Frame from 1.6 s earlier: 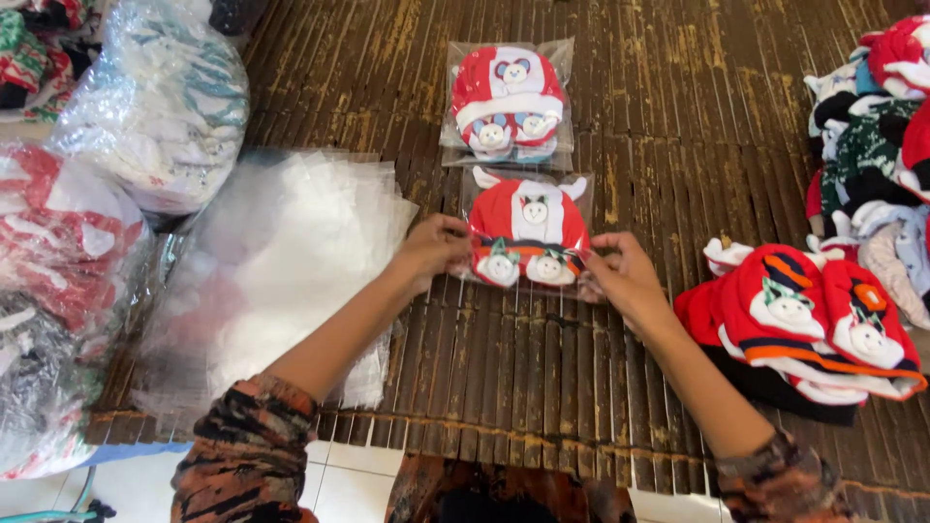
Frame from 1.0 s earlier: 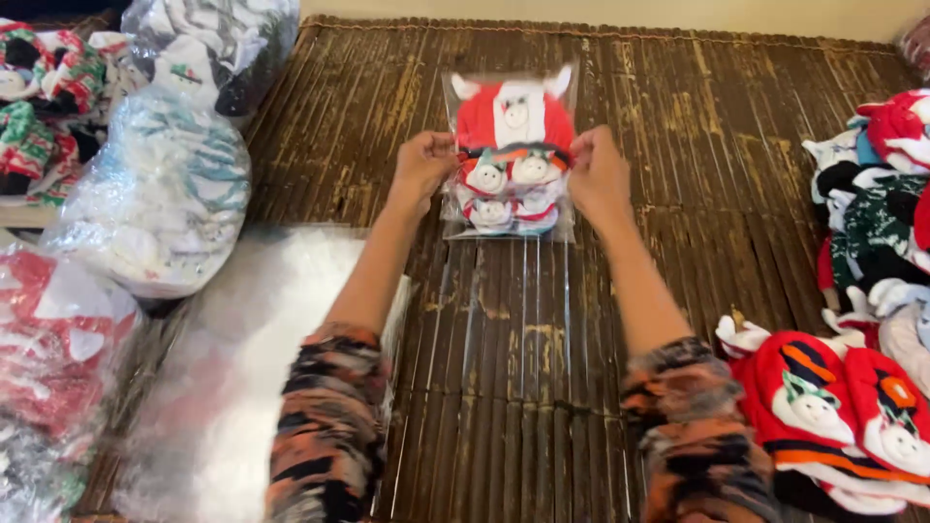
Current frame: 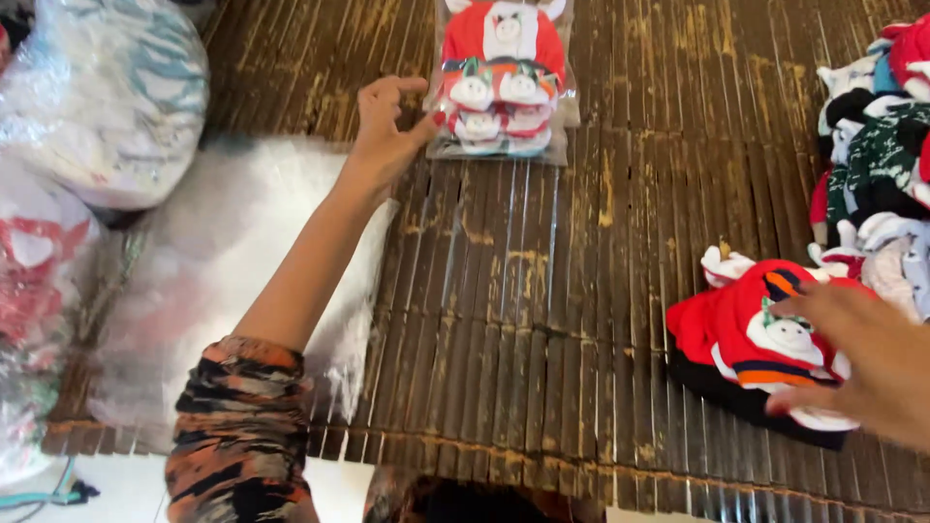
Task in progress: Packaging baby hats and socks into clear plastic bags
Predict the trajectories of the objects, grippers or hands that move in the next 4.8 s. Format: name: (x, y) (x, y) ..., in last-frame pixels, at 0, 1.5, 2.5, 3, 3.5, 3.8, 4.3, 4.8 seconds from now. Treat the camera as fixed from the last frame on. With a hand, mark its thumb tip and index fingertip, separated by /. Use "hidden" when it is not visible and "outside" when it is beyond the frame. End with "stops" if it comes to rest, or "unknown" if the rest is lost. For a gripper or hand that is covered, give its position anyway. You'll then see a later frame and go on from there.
red and white baby hat with orange trim: (792, 341) (524, 269) (512, 283) (517, 262) (525, 265) (538, 257) (529, 267) (526, 272)
red baby sock with white animal face: (780, 317) (501, 278) (538, 276) (548, 263) (561, 262) (524, 307) (507, 313) (506, 325)
red baby sock with white animal face: hidden (560, 314) (645, 340) stops
left hand: (442, 120)/(425, 89) (506, 270)/(496, 210) (514, 247)/(507, 221) (492, 296)/(512, 283) (506, 268)/(510, 267) (509, 256)/(515, 253) (525, 277)/(530, 276) (480, 322)/(487, 293)
right hand: (777, 411)/(781, 311) (574, 269)/(593, 262) (558, 282)/(555, 272) (549, 296)/(550, 263) (566, 275)/(571, 255) (525, 336)/(522, 327) (509, 318)/(506, 298) (516, 340)/(516, 312)

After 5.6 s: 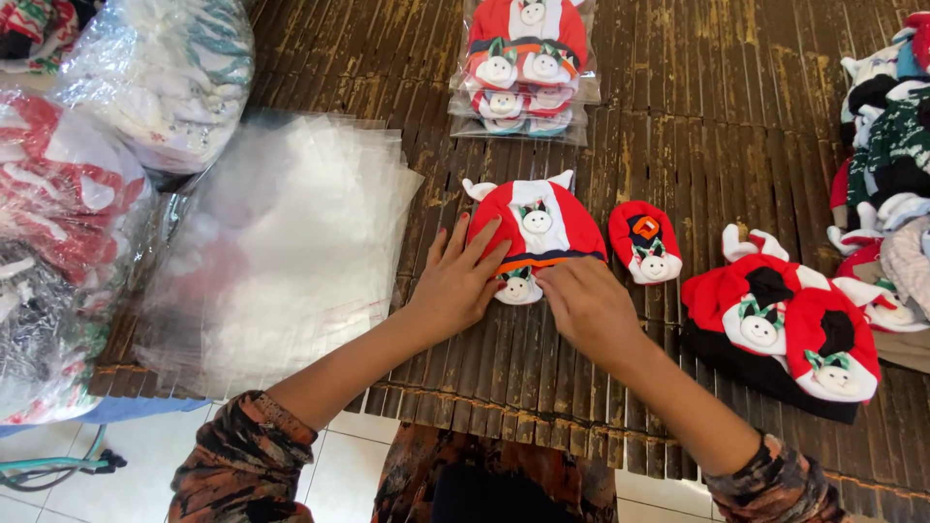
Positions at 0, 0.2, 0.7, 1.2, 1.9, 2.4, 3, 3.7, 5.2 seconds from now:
red baby sock with white animal face: (645, 243) (645, 243) (645, 243) (645, 243) (645, 243) (640, 237) (618, 225) hidden (564, 298)
left hand: (498, 284)/(508, 241) (503, 281)/(524, 259) (509, 277)/(510, 274) (494, 288)/(493, 278) (497, 270)/(502, 260) (553, 272)/(557, 255) (555, 246)/(552, 241) (572, 253)/(568, 251) (546, 291)/(551, 267)
right hand: (541, 281)/(539, 273) (536, 280)/(541, 274) (542, 278)/(539, 277) (530, 281)/(530, 271) (599, 241)/(588, 233) (644, 287)/(635, 248) (633, 239)/(650, 216) (567, 278)/(559, 263) (582, 301)/(581, 276)

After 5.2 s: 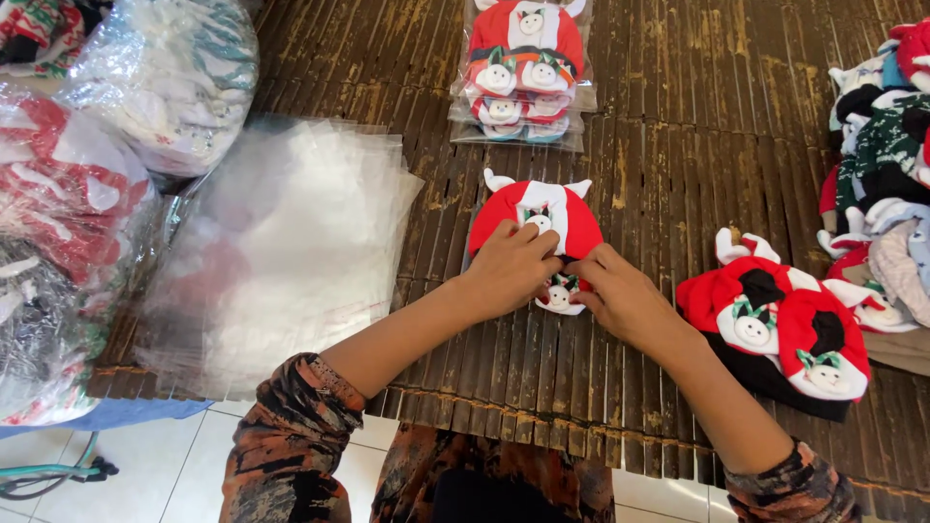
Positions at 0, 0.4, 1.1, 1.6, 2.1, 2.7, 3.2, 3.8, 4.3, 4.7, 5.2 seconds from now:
clear plastic bag: hidden hidden hidden hidden hidden hidden hidden (339, 270) (514, 189) (536, 179) (511, 161)
left hand: (542, 291)/(548, 267) (552, 291)/(546, 279) (505, 253)/(511, 239) (496, 251)/(503, 241) (488, 263)/(500, 250) (485, 283)/(483, 279) (474, 263)/(485, 245) (357, 212)/(347, 209) (499, 192)/(507, 171) (522, 332)/(527, 240) (461, 175)/(466, 137)
right hand: (578, 299)/(577, 274) (581, 299)/(586, 288) (581, 267)/(578, 253) (513, 273)/(517, 269) (540, 278)/(530, 271) (522, 283)/(514, 274) (540, 274)/(540, 265) (544, 257)/(545, 249) (520, 236)/(521, 225) (543, 224)/(543, 235) (563, 254)/(596, 253)

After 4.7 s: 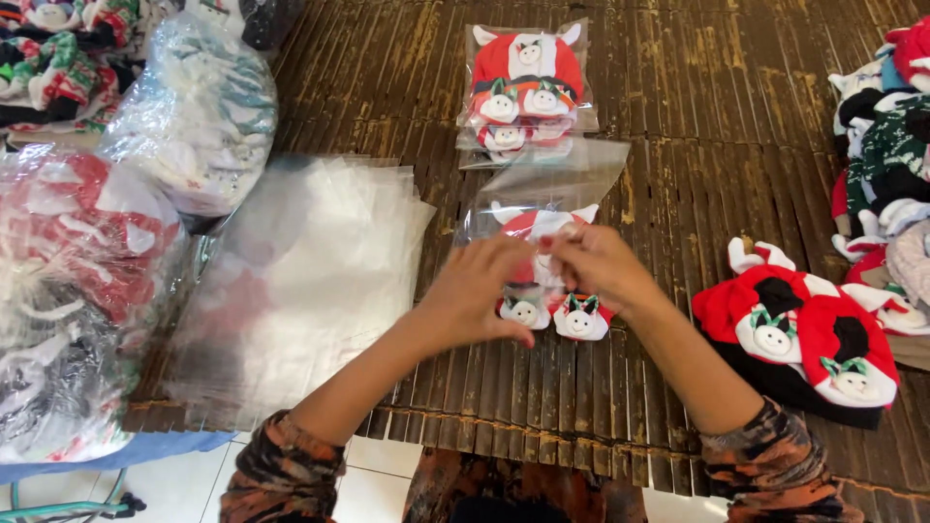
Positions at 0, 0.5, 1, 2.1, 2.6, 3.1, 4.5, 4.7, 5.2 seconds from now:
red and white baby hat with orange trim: (549, 259) (542, 250) (593, 279) (591, 296) (617, 293) (580, 294) (585, 284) (575, 282) (565, 299)
red baby sock with white animal face: (523, 309) (523, 309) (586, 340) (588, 363) (587, 360) (573, 350) (565, 340) (554, 335) (544, 355)
red baby sock with white animal face: (581, 317) (581, 317) (645, 331) (640, 354) (656, 359) (621, 354) (625, 345) (611, 344) (601, 360)
clear plastic bag: (541, 196) (516, 182) (509, 201) (511, 208) (516, 220) (526, 218) (575, 227) (567, 237) (560, 256)
left hand: (535, 346)/(535, 255) (468, 197)/(470, 162) (537, 255)/(532, 258) (529, 237)/(557, 226) (542, 233)/(569, 209) (567, 243)/(581, 221) (557, 356)/(568, 286) (539, 344)/(562, 295) (538, 368)/(551, 317)
right hand: (551, 238)/(552, 249) (573, 267)/(606, 264) (614, 291)/(645, 244) (629, 309)/(628, 270) (649, 303)/(677, 270) (619, 317)/(613, 291) (615, 365)/(649, 259) (614, 370)/(617, 283) (614, 388)/(607, 303)

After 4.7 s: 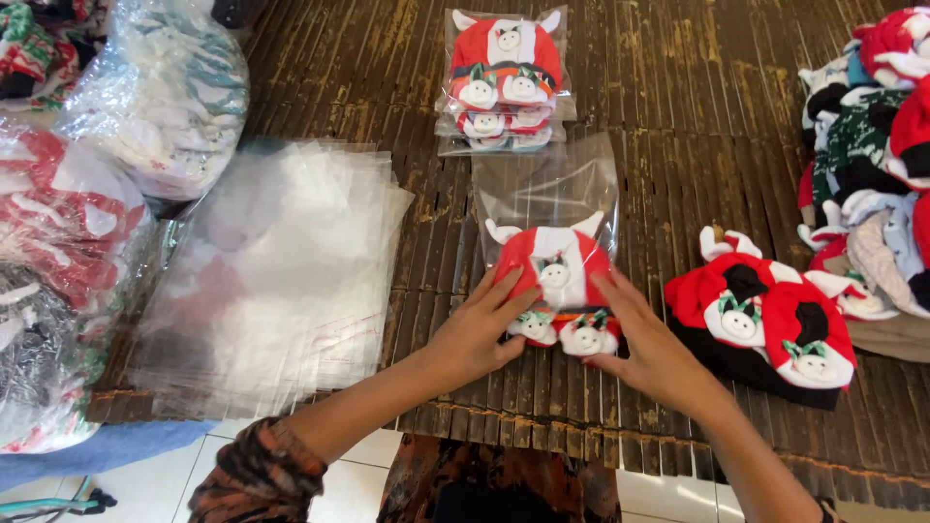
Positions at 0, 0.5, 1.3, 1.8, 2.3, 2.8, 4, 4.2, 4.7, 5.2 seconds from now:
red and white baby hat with orange trim: (554, 275) (543, 291) (539, 262) (547, 240) (533, 208) (532, 204) (521, 201) (509, 220) (515, 210) (531, 126)
red baby sock with white animal face: (532, 327) (522, 347) (526, 309) (533, 283) (514, 248) (516, 246) (493, 224) (485, 257) (495, 251) (501, 189)
red baby sock with white animal face: (587, 336) (577, 351) (569, 310) (583, 281) (573, 240) (570, 237) (552, 226) (540, 260) (547, 252) (564, 186)
clear plastic bag: (546, 230) (539, 249) (536, 248) (543, 240) (533, 226) (535, 229) (521, 212) (511, 230) (515, 219) (532, 136)
left hand: (517, 336)/(540, 287) (516, 359)/(530, 309) (500, 310)/(517, 287) (532, 299)/(546, 261) (537, 299)/(552, 272) (470, 265)/(470, 268) (447, 248)/(453, 241) (443, 285)/(449, 276) (469, 241)/(444, 220) (474, 170)/(458, 146)
right hand: (590, 361)/(594, 275) (590, 379)/(584, 296) (568, 336)/(562, 286) (551, 383)/(536, 341) (513, 294)/(506, 246) (628, 281)/(626, 282) (607, 247)/(604, 247) (586, 284)/(582, 283) (573, 223)/(589, 219) (599, 149)/(618, 119)

